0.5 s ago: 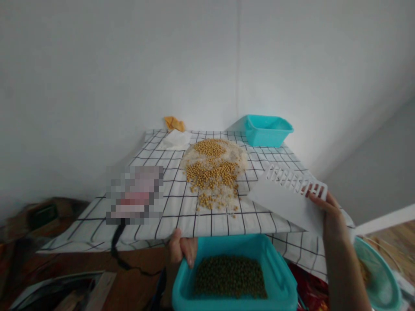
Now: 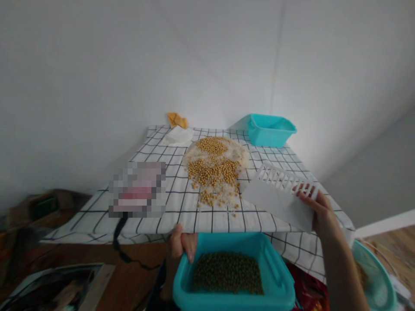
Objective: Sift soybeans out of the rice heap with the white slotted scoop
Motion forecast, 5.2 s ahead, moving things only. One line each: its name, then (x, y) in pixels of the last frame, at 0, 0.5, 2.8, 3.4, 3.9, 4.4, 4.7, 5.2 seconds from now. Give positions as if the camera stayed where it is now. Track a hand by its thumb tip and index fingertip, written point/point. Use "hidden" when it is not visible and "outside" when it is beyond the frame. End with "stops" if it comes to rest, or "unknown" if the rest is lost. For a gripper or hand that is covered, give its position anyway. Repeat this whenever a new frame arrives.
white slotted scoop: (282, 195) (283, 199) (281, 204) (275, 209) (252, 186) (261, 170) (283, 184) (286, 191)
right hand: (298, 193)/(298, 189) (298, 197)/(299, 192) (300, 202)/(297, 198) (291, 206)/(287, 201) (268, 182)/(266, 182) (278, 173)/(275, 170) (300, 185)/(300, 186) (302, 192)/(298, 189)

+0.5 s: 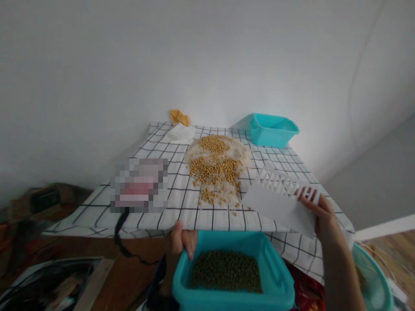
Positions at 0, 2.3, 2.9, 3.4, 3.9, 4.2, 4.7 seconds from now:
white slotted scoop: (283, 200) (282, 204) (276, 209) (253, 186) (263, 170) (284, 185) (287, 192)
right hand: (299, 198)/(299, 193) (301, 203)/(297, 199) (292, 207)/(288, 202) (270, 182)/(267, 182) (279, 173)/(277, 170) (301, 187)/(301, 187) (303, 193)/(299, 190)

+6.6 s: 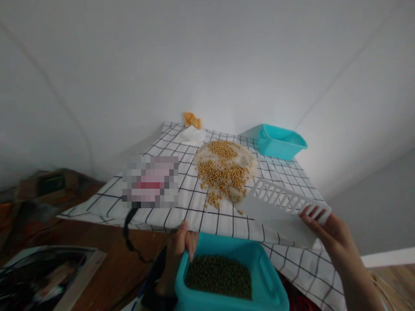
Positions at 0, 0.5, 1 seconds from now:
white slotted scoop: (284, 212) (285, 231) (272, 194)
right hand: (302, 217)/(298, 215) (306, 232)/(300, 229) (285, 198)/(283, 196)

